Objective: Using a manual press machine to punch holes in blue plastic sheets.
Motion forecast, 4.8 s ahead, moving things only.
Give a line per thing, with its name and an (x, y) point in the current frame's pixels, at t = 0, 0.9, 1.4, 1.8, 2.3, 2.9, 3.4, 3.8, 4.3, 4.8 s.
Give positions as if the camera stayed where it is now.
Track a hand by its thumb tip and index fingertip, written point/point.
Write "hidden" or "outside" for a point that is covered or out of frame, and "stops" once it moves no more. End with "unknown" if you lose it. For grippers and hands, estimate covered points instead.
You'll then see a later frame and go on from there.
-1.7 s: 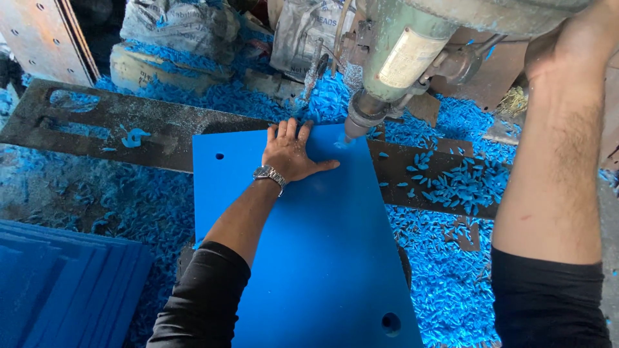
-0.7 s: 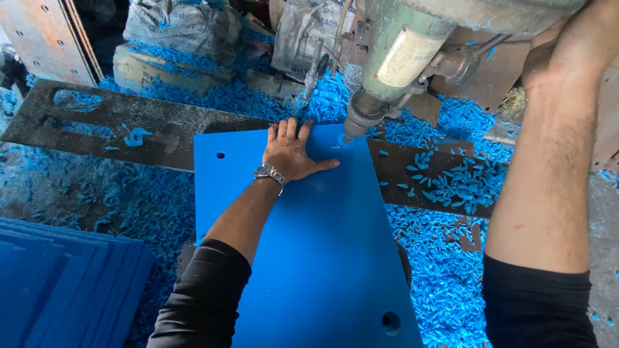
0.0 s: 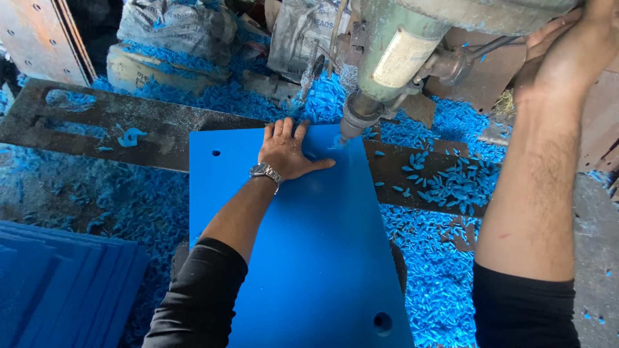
metal drill press feed handle: (472, 55) (476, 55) (476, 57) (478, 59) (478, 60) (477, 64) (475, 66) (477, 65) (475, 68) (475, 71)
right hand: outside/(585, 20) (600, 10)/(573, 39) (599, 19)/(566, 47) (606, 25)/(563, 49) (595, 30)/(555, 63) (602, 40)/(556, 75) (587, 58)/(551, 89) (585, 68)/(549, 94) (589, 68)/(550, 90) (585, 76)/(543, 100)

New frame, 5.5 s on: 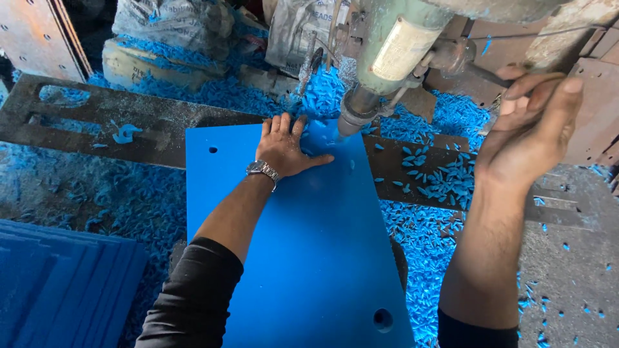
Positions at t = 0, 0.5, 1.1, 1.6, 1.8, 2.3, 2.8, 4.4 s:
metal drill press feed handle: (476, 71) (473, 71) (471, 76) (474, 74) (472, 73) (471, 76) (471, 76) (467, 62)
left hand: (330, 162)/(300, 117) (329, 162)/(300, 116) (329, 162)/(300, 115) (330, 162)/(300, 115) (329, 162)/(300, 116) (329, 162)/(300, 116) (330, 162)/(300, 116) (404, 237)/(398, 207)
right hand: (578, 91)/(532, 114) (575, 97)/(528, 126) (569, 108)/(527, 124) (563, 109)/(519, 125) (558, 110)/(515, 129) (555, 119)/(511, 140) (563, 114)/(518, 131) (471, 194)/(450, 207)

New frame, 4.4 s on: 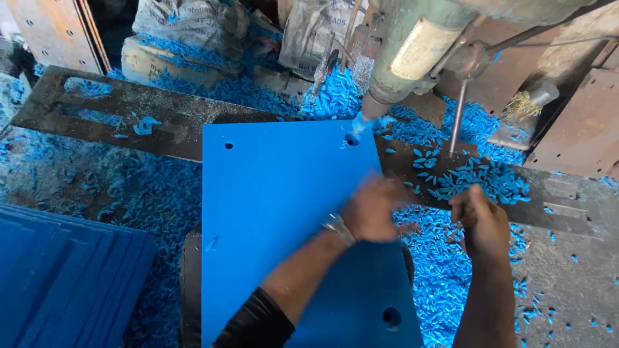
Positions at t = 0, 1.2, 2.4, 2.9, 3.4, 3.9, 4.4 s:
blue plastic sheet with corner holes: (302, 232) (244, 247) (258, 253) (264, 255) (282, 238) (294, 232) (293, 234)
left hand: (411, 228)/(406, 199) outside (139, 287)/(84, 289) (124, 284)/(120, 266) (157, 215)/(130, 192) (184, 177)/(160, 153) (356, 179)/(341, 141)
right hand: (478, 188)/(458, 201) (373, 212)/(378, 210) (369, 267)/(382, 233) (387, 311)/(390, 267) (390, 309)/(402, 273) (392, 299)/(405, 262) (389, 300)/(408, 263)

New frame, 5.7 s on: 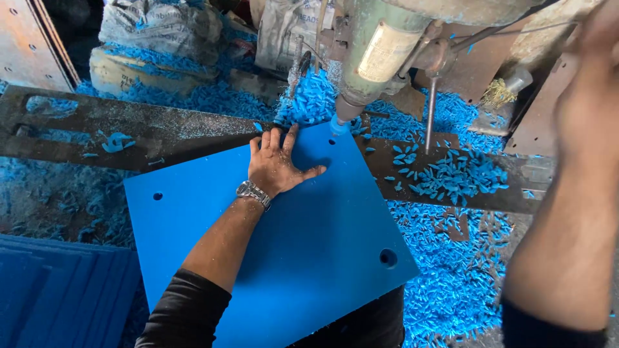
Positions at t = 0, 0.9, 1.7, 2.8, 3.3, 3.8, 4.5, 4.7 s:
metal drill press feed handle: (440, 57) (438, 68) (444, 70) hidden hidden (442, 54) (442, 48) (443, 47)
right hand: (604, 45)/(580, 37) (421, 156)/(405, 151) outside unknown

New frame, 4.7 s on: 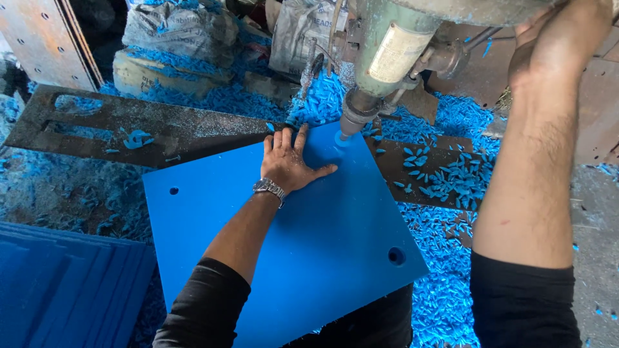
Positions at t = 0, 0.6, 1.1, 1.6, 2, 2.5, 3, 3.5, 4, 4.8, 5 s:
metal drill press feed handle: (462, 49) (465, 50) (468, 50) (466, 54) (467, 54) (468, 53) (469, 56) (472, 58) (470, 60) stops
right hand: outside outside/(577, 6) outside/(574, 9) outside/(566, 0) (590, 5)/(562, 23) (592, 19)/(553, 42) (593, 26)/(557, 38) (593, 33)/(555, 50) (581, 52)/(553, 49) (584, 66)/(550, 69) (580, 79)/(540, 97)

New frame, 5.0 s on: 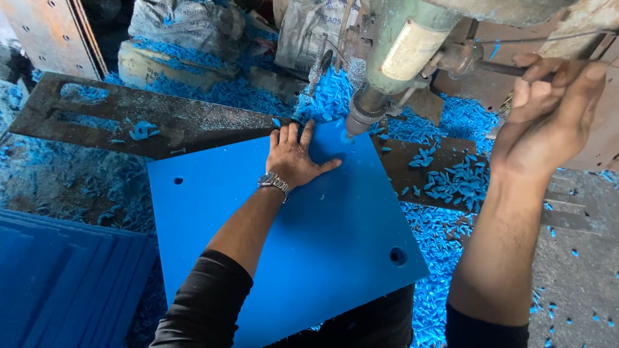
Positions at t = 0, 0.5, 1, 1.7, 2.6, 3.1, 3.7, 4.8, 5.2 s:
metal drill press feed handle: (484, 65) (484, 63) (482, 71) (479, 74) (474, 78) (475, 83) (478, 74) (471, 62) (471, 62)
left hand: (338, 165)/(308, 120) (338, 165)/(308, 119) (337, 165)/(308, 120) (337, 165)/(309, 120) (336, 166)/(308, 120) (336, 167)/(308, 122) (336, 165)/(308, 120) (350, 173)/(322, 130) outside/(449, 331)
right hand: (594, 82)/(553, 100) (594, 80)/(553, 94) (581, 87)/(548, 107) (564, 97)/(537, 109) (541, 102)/(529, 116) (540, 110)/(527, 126) (536, 113)/(525, 127) (473, 218)/(433, 236) (422, 328)/(405, 307)

